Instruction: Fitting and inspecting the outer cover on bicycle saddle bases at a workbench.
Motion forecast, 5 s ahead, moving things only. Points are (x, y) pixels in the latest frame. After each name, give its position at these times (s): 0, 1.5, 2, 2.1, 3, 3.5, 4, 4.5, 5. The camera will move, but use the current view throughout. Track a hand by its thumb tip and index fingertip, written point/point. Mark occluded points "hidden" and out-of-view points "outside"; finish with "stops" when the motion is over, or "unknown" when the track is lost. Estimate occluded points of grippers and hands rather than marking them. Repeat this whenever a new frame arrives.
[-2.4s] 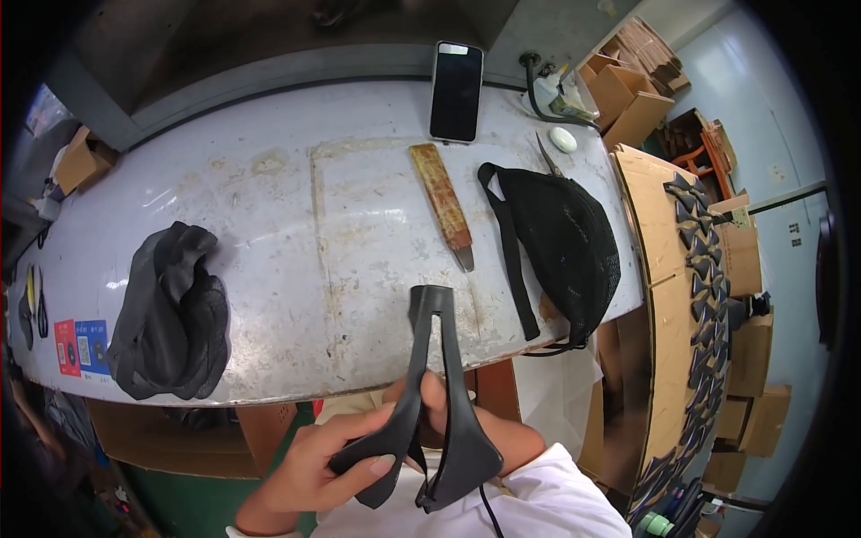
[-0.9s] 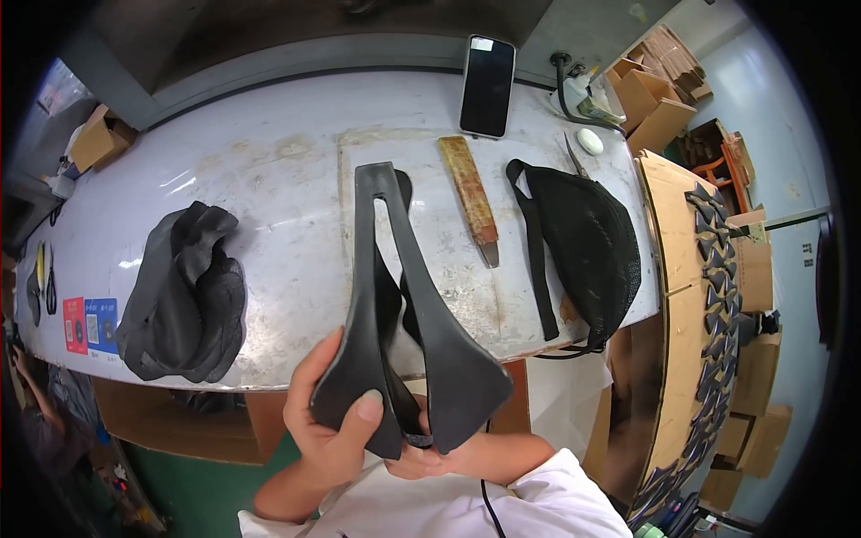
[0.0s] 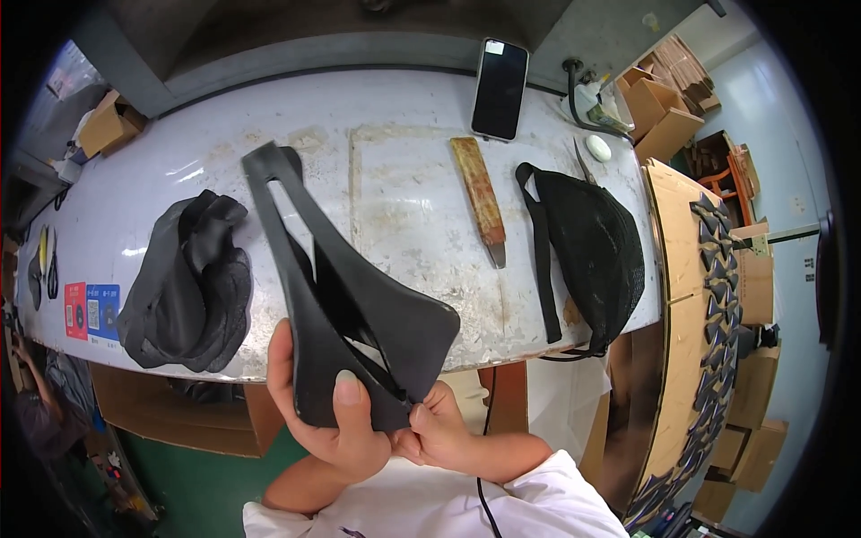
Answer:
black saddle pad with loose cover: (352, 316) (225, 374) (302, 410) (298, 405) (299, 409) (309, 413) (319, 393) (367, 403) (374, 430)
left hand: (341, 382)/(284, 314) (245, 365)/(244, 307) (320, 397)/(349, 371) (336, 423)/(336, 369) (376, 431)/(364, 341) (383, 445)/(381, 388) (375, 462)/(377, 405) (395, 432)/(391, 399) (394, 479)/(404, 447)
right hand: (413, 408)/(402, 432) (407, 441)/(413, 409) (430, 446)/(373, 387) (411, 471)/(372, 396) (374, 389)/(390, 393) (371, 385)/(382, 390) (376, 407)/(380, 425) (394, 387)/(423, 391) (407, 428)/(397, 432)

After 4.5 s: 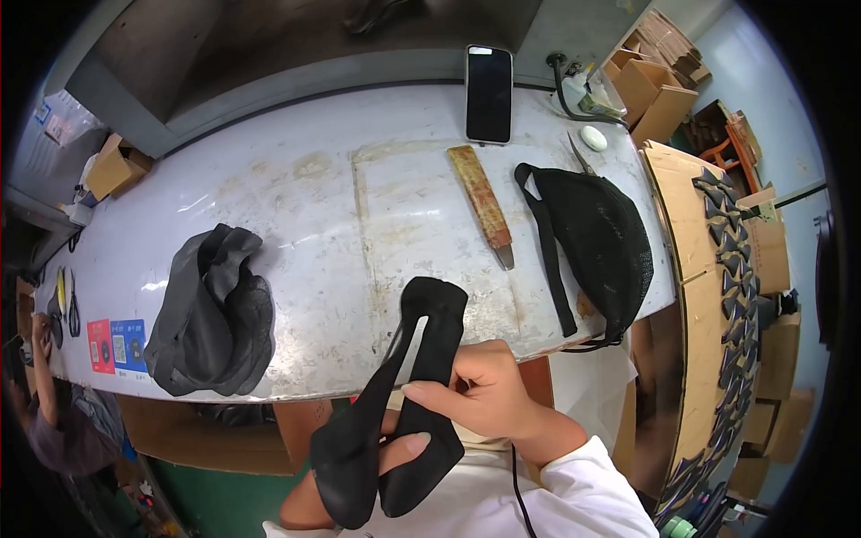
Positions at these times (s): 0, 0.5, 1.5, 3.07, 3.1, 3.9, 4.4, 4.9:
black saddle pad with loose cover: (393, 410) (403, 438) (319, 444) (387, 442) (384, 441) (365, 399) (264, 356) (272, 364)
left hand: (421, 436)/(415, 405) (422, 480)/(430, 449) (274, 393)/(357, 345) (389, 412)/(401, 386) (387, 412)/(400, 387) (380, 453)/(406, 419) (339, 395)/(313, 347) (335, 406)/(315, 357)
right hand: (417, 393)/(445, 395) (431, 430)/(422, 435) (389, 430)/(403, 425) (400, 362)/(405, 390) (400, 360)/(400, 386) (426, 424)/(415, 435) (417, 416)/(420, 392) (404, 416)/(424, 381)

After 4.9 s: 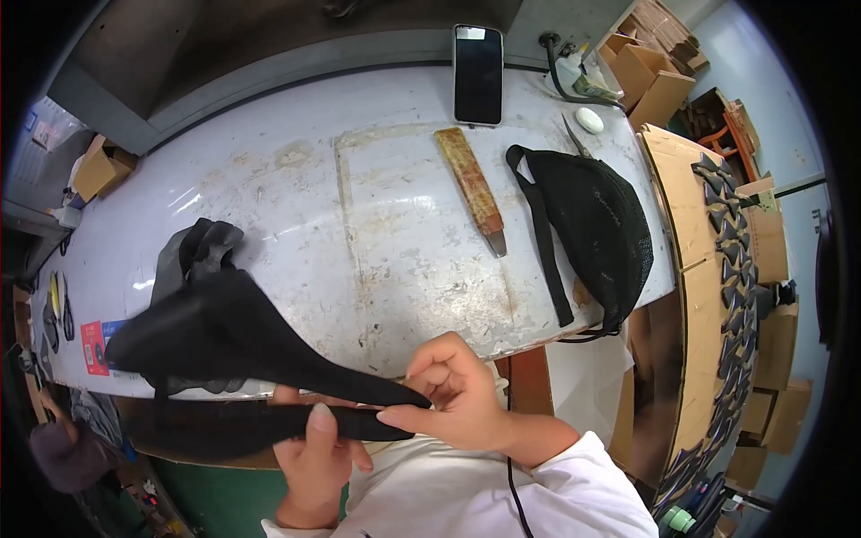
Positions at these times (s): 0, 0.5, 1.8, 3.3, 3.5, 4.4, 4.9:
black saddle pad with loose cover: (249, 366) (388, 440) (423, 428) (244, 22) stops
black covered saddle pad: (343, 7) (343, 7) (343, 7) (343, 7) (361, 4) (388, 415) (391, 423)
left hand: (318, 405)/(299, 354) (352, 398)/(353, 365) (382, 374)/(388, 375) (350, 29)/(329, 9) (358, 57)/(357, 37) (401, 409)/(396, 385) (384, 418)/(372, 400)
right hand: (390, 413)/(411, 376) (428, 361)/(431, 311) (402, 379)/(417, 394) (496, 322)/(497, 323) (494, 321)/(498, 321) (391, 407)/(416, 385) (374, 374)/(398, 396)

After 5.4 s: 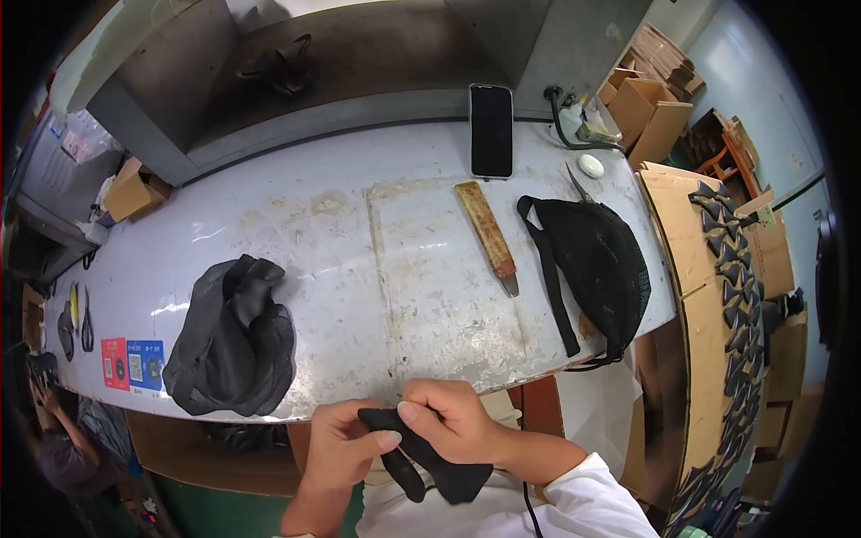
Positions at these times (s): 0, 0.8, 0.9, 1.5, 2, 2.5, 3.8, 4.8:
black covered saddle pad: (428, 460) (443, 467) (437, 463) (419, 455) (387, 448) (412, 445) (417, 450) (391, 396)
left hand: (392, 434)/(389, 415) (382, 406)/(380, 396) (379, 402)/(378, 393) (351, 394)/(352, 386) (311, 387)/(315, 368) (391, 411)/(390, 389) (409, 436)/(414, 447) (413, 429)/(406, 395)
right hand: (402, 406)/(416, 416) (406, 422)/(423, 441) (406, 419)/(421, 440) (423, 461)/(449, 462) (430, 469)/(456, 459) (404, 427)/(402, 405) (429, 400)/(420, 385) (422, 415)/(397, 378)

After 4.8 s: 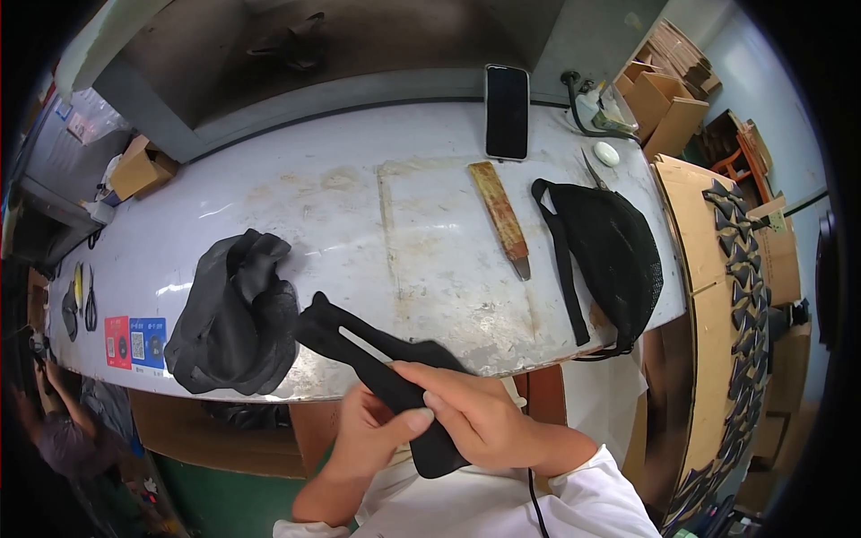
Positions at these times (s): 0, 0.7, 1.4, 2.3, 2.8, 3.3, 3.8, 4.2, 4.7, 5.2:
black covered saddle pad: (397, 379) (360, 361) (361, 429) (360, 459) (373, 450) (376, 430) (376, 411) (390, 408) (413, 388) (454, 381)
left hand: (418, 414)/(412, 378) (408, 411)/(406, 402) (400, 442)/(396, 411) (417, 459)/(420, 445) (402, 427)/(412, 403) (385, 403)/(401, 392) (367, 371)/(399, 366) (362, 376)/(386, 364) (350, 387)/(341, 397) (421, 391)/(403, 388)
right hand: (429, 400)/(404, 360) (436, 372)/(433, 333) (418, 415)/(432, 408) (417, 425)/(432, 445) (425, 389)/(432, 411) (417, 391)/(425, 412) (433, 384)/(411, 398) (446, 387)/(418, 393) (471, 369)/(477, 356) (431, 424)/(433, 361)

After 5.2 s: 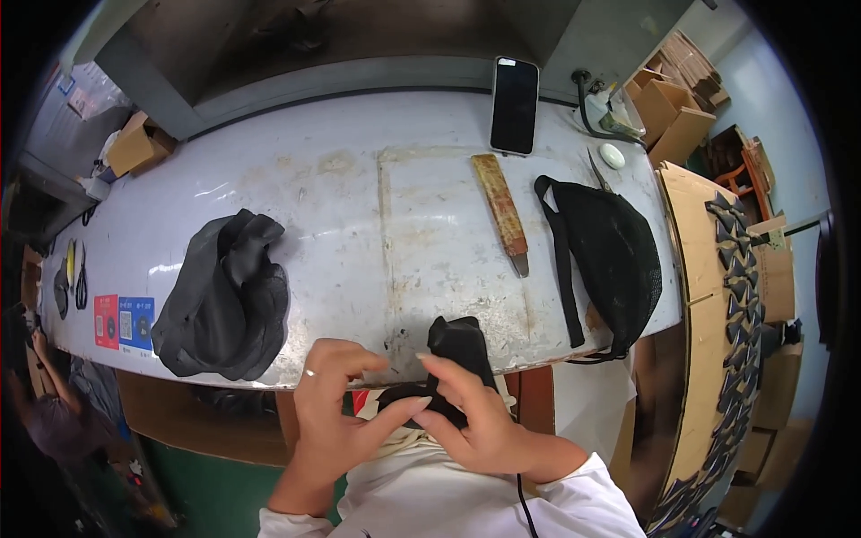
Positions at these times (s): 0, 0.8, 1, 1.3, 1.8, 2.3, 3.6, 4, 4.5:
black covered saddle pad: (444, 377) (458, 373) (429, 400) (427, 424) (427, 426) (436, 390) (409, 376) (229, 417) hidden
left hand: (410, 385)/(391, 382) (396, 385)/(400, 394) (397, 384)/(401, 397) (383, 392)/(398, 409) (391, 386)/(393, 405) (391, 378)/(397, 398) (442, 436)/(443, 420) (248, 446)/(255, 456) (372, 427)/(357, 413)
right hand: (419, 420)/(424, 355) (431, 411)/(421, 377) (433, 415)/(425, 361) (435, 425)/(428, 347) (436, 418)/(430, 338) (440, 385)/(447, 312) (415, 368)/(414, 298) (445, 419)/(402, 372) (638, 376)/(637, 364)

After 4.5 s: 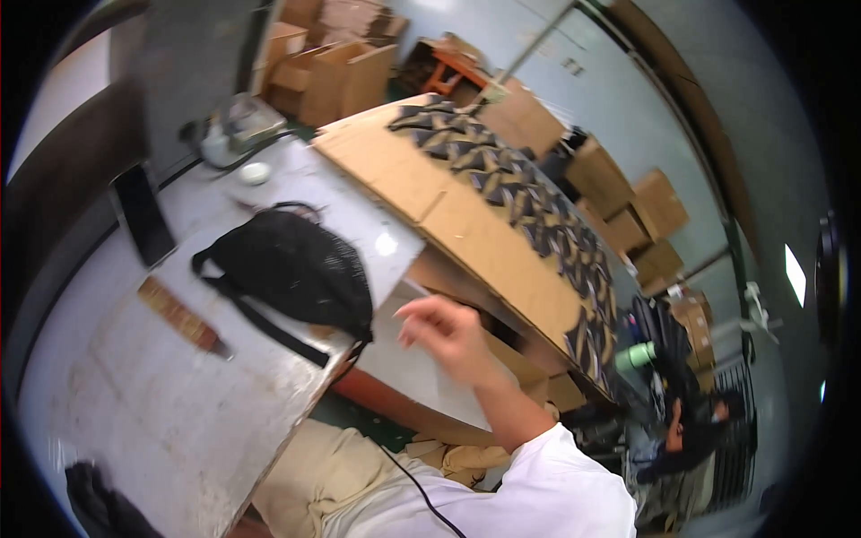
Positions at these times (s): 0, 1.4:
left hand: outside (249, 517)/(244, 525)
right hand: (413, 331)/(404, 323) (428, 317)/(414, 306)

